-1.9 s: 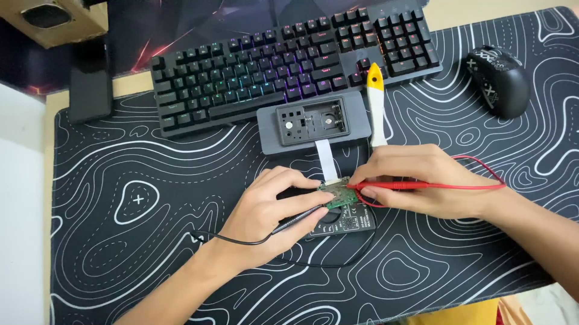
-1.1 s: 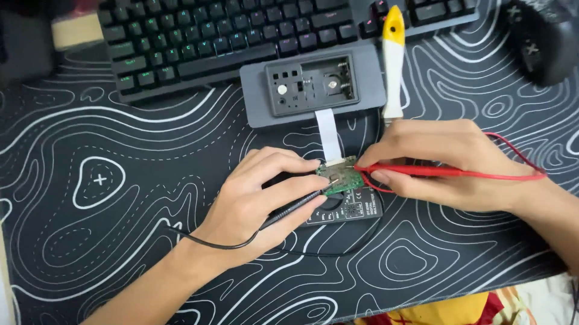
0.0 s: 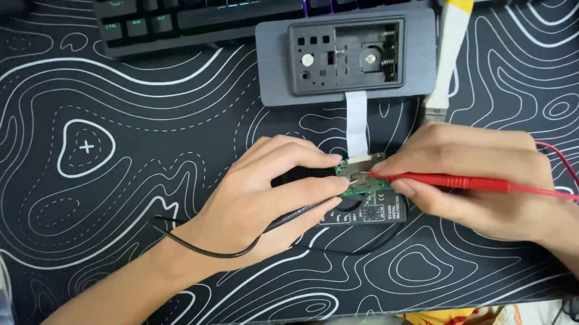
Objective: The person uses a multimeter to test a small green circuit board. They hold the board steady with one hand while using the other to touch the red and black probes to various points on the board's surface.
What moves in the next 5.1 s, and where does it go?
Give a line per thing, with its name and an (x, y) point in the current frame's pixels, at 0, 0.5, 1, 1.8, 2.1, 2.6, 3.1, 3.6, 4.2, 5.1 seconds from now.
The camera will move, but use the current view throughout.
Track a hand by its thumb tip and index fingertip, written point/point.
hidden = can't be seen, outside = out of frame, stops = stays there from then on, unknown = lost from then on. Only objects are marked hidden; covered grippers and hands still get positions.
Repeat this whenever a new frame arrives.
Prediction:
red multimeter probe: (439, 181) (430, 180) (461, 183) (453, 175) (460, 181) (451, 189) (454, 185) stops
black multimeter probe: (297, 213) (292, 213) (296, 211) (295, 212) (293, 209) (290, 215) (289, 225) (297, 215) (295, 213) (290, 215)
left hand: (334, 201)/(345, 183) (332, 199)/(343, 183) (332, 198)/(344, 185) (333, 200)/(341, 189) (331, 203)/(343, 187) (330, 201)/(339, 188) (327, 203)/(354, 196) (336, 202)/(350, 189) stops
right hand: (396, 189)/(378, 171) (392, 187)/(372, 167) (414, 187)/(394, 174) (406, 186)/(388, 168) (415, 190)/(398, 172) (405, 192)/(383, 178) (412, 192)/(387, 180) (416, 197)/(387, 179) (412, 196)/(387, 173) (410, 194)/(387, 175)

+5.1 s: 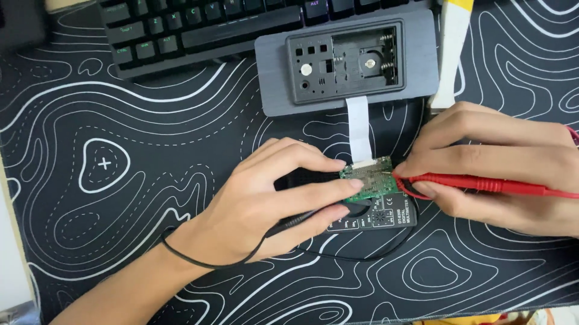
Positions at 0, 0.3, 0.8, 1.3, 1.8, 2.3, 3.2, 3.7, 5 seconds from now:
red multimeter probe: (470, 182) (467, 182) (451, 184) (448, 194) (467, 192) (456, 196) (479, 188) (475, 185) (471, 183)
right hand: (423, 192)/(397, 173) (419, 189)/(396, 170) (408, 192)/(386, 172) (414, 198)/(387, 175) (419, 187)/(398, 175) (413, 201)/(390, 181) (425, 190)/(399, 168) (423, 194)/(403, 181) (427, 189)/(400, 168)

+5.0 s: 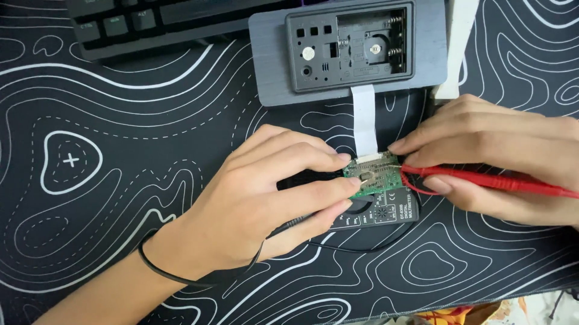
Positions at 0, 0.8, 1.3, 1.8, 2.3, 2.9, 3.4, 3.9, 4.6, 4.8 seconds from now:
red multimeter probe: (479, 179) (479, 179) (480, 180) (468, 185) (462, 186) (463, 186) (461, 186) stops
black multimeter probe: (297, 220) (297, 221) (292, 196) (306, 201) (301, 205) (296, 201) (289, 200) (286, 198) (281, 187) (281, 182)
left hand: (345, 202)/(352, 187) (344, 203)/(352, 187) (337, 189)/(349, 177) (350, 189)/(360, 177) (344, 194)/(355, 180) (337, 194)/(349, 179) (332, 192)/(342, 177) (329, 192)/(339, 176) (327, 188)/(337, 175) (323, 188)/(337, 171)
right hand: (433, 185)/(403, 163) (427, 186)/(401, 164) (427, 184)/(401, 165) (424, 193)/(398, 169) (418, 192)/(395, 167) stops

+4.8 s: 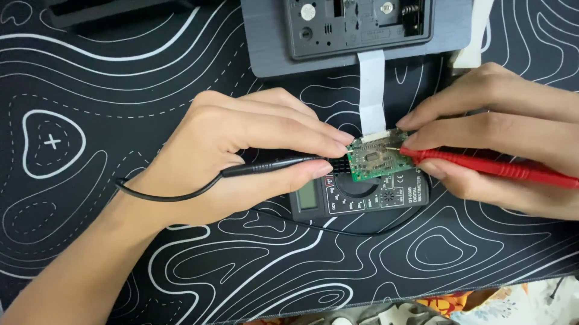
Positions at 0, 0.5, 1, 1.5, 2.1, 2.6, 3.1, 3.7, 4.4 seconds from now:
red multimeter probe: (479, 164) (476, 167) (462, 175) (449, 182) (446, 177) (462, 163) (478, 149) (485, 150) (490, 161)
black multimeter probe: (279, 164) (278, 166) (280, 168) (279, 170) (278, 170) (277, 168) (280, 174) (286, 179) (293, 191)
small green circuit board: (380, 155) (378, 155) (375, 156) (370, 158) (368, 157) (372, 156) (380, 157) (387, 155) (386, 153)
left hand: (326, 170)/(342, 151) (329, 170)/(342, 152) (328, 167)/(342, 152) (327, 168)/(342, 153) (327, 168)/(341, 153) (327, 167)/(341, 151) (329, 171)/(346, 154) (335, 175)/(350, 159) (350, 181)/(361, 167)
right hand: (435, 171)/(406, 143) (432, 172)/(398, 144) (409, 175)/(382, 142) (397, 174)/(374, 147) (398, 172)/(375, 147) unknown

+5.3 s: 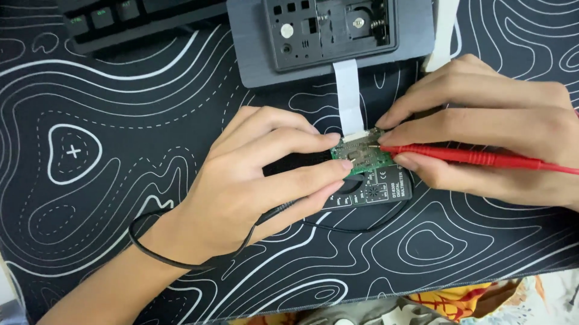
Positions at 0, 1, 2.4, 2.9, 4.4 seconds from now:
red multimeter probe: (457, 155) (457, 155) (468, 150) (455, 154) (399, 183)
black multimeter probe: (276, 211) (276, 219) (277, 213) (272, 214) (272, 194)
left hand: (339, 178)/(347, 167) (333, 189)/(354, 175) (324, 174)/(349, 163) (323, 178)/(345, 164) (323, 172)/(346, 156)
right hand: (405, 166)/(383, 144) (404, 166)/(381, 144) (413, 163)/(389, 140) (405, 165)/(381, 142) (402, 200)/(367, 183)

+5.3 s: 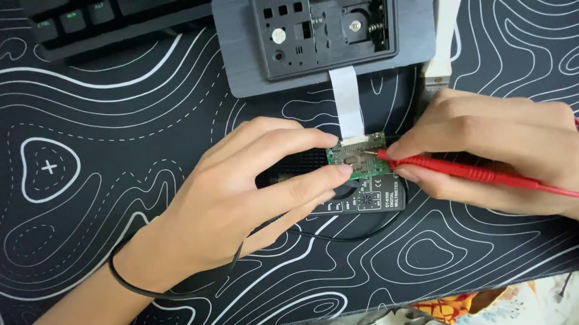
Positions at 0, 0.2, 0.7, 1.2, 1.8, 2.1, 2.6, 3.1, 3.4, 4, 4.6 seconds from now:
red multimeter probe: (454, 169) (458, 167) (456, 171) (456, 168) (461, 181) (457, 192) (451, 192) (464, 175) (439, 210) (383, 166) (390, 172)
black multimeter probe: (268, 222) (271, 220) (275, 222) (271, 223) (269, 227) (274, 219) (269, 227) (354, 165) (355, 163) (359, 161) (359, 160)
left hand: (326, 188)/(344, 166) (333, 191)/(346, 168) (343, 203)/(352, 174) (332, 185)/(345, 172) (323, 179)/(350, 172) (337, 198)/(346, 176) (330, 179)/(345, 169) (322, 174)/(349, 174) (330, 178)/(346, 169) (333, 174)/(351, 167) (338, 176)/(350, 165)
right hand: (404, 178)/(379, 152) (404, 171)/(376, 151) (397, 172)/(380, 151) (402, 173)/(377, 152) (413, 191)/(382, 164) (406, 190)/(385, 167) (396, 187)/(379, 164) (412, 189)/(386, 159) (389, 182)/(387, 168) (385, 177)/(383, 172) (389, 186)/(380, 177)

